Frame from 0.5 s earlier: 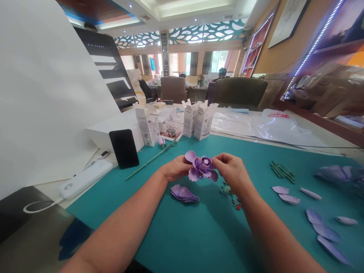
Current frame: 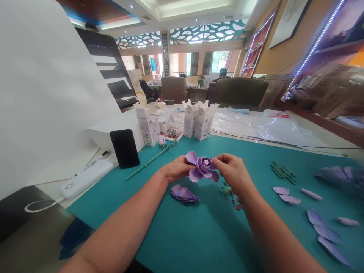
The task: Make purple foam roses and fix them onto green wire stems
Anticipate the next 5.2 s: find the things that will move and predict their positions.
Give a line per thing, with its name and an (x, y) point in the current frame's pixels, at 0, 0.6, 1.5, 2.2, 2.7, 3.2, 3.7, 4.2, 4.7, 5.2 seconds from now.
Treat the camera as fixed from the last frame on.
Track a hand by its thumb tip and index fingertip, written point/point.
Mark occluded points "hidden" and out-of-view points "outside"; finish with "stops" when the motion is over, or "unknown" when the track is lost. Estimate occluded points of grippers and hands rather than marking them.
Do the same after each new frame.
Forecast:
purple rose head: (202, 167) (202, 165) (202, 165) (202, 166) (204, 162) (200, 159) (199, 157) (197, 153) (198, 154) (202, 153)
left hand: (200, 169)/(199, 167) (201, 168)/(201, 167) (201, 168)/(199, 166) (200, 169)/(199, 167) (201, 166)/(202, 163) (199, 163)/(201, 157) (200, 164)/(201, 159) (196, 159)/(197, 155) (193, 161)/(196, 156) (196, 157)/(198, 154)
right hand: (210, 160)/(212, 165) (212, 159)/(214, 164) (213, 159)/(216, 165) (212, 159)/(215, 165) (214, 154)/(212, 158) (204, 160)/(205, 158) (204, 159)/(201, 160) (207, 159)/(206, 158) (219, 150)/(217, 149) (209, 157)/(208, 160)

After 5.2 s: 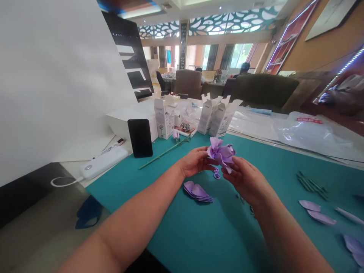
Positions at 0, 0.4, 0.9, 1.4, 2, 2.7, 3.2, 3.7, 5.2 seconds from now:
purple rose head: (221, 154) (223, 153) (220, 153) (204, 138) (202, 138) (203, 137) (211, 149) stops
purple foam petal: hidden hidden hidden (200, 164) hidden hidden (229, 164) (231, 161) (223, 161)
left hand: (214, 157)/(216, 154) (216, 159)/(214, 150) (216, 159)/(212, 150) (202, 145)/(199, 141) (199, 145)/(198, 140) (200, 145)/(200, 142) (206, 153)/(206, 145) stops
right hand: (229, 160)/(226, 162) (228, 160)/(227, 161) (227, 160)/(223, 161) (202, 177)/(194, 169) (191, 169)/(191, 162) (203, 172)/(202, 173) (228, 160)/(226, 158) (237, 157)/(237, 164) (228, 159)/(234, 172)

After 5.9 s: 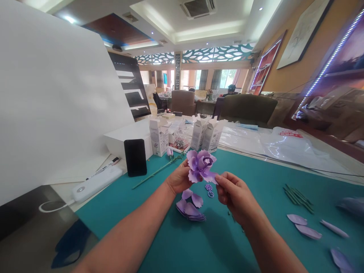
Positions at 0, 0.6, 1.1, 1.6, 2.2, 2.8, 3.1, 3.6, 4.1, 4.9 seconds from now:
purple rose head: (201, 165) (199, 161) (199, 165) (200, 166) (204, 168) (206, 170) (206, 170) (207, 172) (208, 173) (210, 175)
purple foam petal: (209, 177) (209, 176) (210, 179) (211, 180) (213, 184) (215, 184) (215, 185) hidden hidden hidden
purple foam petal: (197, 200) (196, 200) (220, 179) (225, 170) (220, 174) (219, 175) (219, 175) (219, 176) stops
left hand: (198, 170)/(198, 160) (194, 164)/(197, 161) (196, 168)/(202, 166) (197, 169)/(202, 166) (200, 171)/(201, 166) (202, 173)/(203, 167) (202, 173)/(203, 168) (203, 174)/(204, 169) (203, 176)/(204, 168) (204, 178)/(205, 169)
right hand: (214, 175)/(223, 187) (198, 198)/(199, 199) (218, 177)/(220, 183) (229, 168)/(231, 176) (223, 169)/(224, 175) (221, 170)/(223, 175) (222, 171)/(224, 175) stops

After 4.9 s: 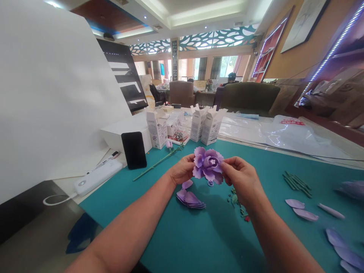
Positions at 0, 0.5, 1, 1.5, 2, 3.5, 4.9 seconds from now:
purple rose head: (208, 165) (207, 164) (208, 165) (207, 164) (211, 165) (204, 156) (201, 160)
left hand: (203, 168)/(203, 159) (203, 165)/(204, 157) (202, 168)/(204, 157) (202, 166)/(203, 156) (207, 171)/(206, 161) (199, 163)/(198, 153) (193, 163)/(196, 155)
right hand: (218, 162)/(222, 166) (218, 160)/(221, 167) (217, 159)/(220, 166) (217, 162)/(218, 155) (207, 169)/(211, 171) (207, 171)/(206, 169) (220, 159)/(215, 161)

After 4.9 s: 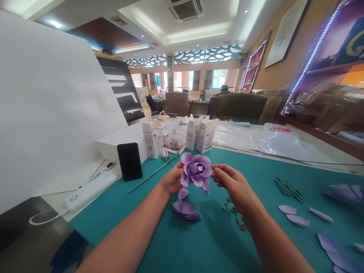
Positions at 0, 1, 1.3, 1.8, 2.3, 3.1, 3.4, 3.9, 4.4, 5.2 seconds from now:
purple rose head: (196, 170) (197, 171) (211, 195) (212, 197) (195, 170) (201, 165) (201, 165) (203, 171) (216, 194) (235, 189)
green stem with purple bud: (155, 172) (155, 172) (155, 172) (155, 172) (155, 172) (155, 172) (155, 172) (155, 172) (155, 172) (160, 162)
left hand: (189, 172)/(191, 164) (191, 175)/(193, 165) (202, 193)/(206, 182) (202, 195)/(205, 184) (188, 174)/(192, 161) (195, 172)/(193, 164) (195, 172)/(194, 163) (194, 174)/(194, 165) (208, 188)/(220, 192) (178, 152)/(176, 149)
right hand: (213, 168)/(209, 170) (216, 167)/(213, 172) (214, 169)/(208, 171) (209, 174)/(205, 175) (218, 165)/(213, 167) (197, 181)/(197, 183) (196, 181)/(198, 181) (232, 173)/(221, 172) (240, 180)/(214, 181) (252, 179)/(234, 175)

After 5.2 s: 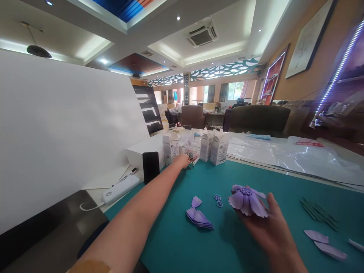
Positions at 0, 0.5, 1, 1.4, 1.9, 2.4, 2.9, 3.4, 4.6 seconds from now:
purple rose head: (248, 201) (249, 202) (247, 200) (244, 202) (238, 204) (235, 205) stops
green stem with purple bud: (176, 170) (183, 175) (192, 183) (201, 190) (181, 175) (178, 170) (178, 170) hidden (203, 208)
right hand: (265, 192)/(247, 187) (265, 191)/(249, 187) (260, 191)/(250, 188) (253, 191)/(248, 189) (247, 191)/(241, 187) (244, 191)/(238, 186) (241, 192)/(236, 186) (239, 192)/(236, 185) (238, 195)/(237, 188)

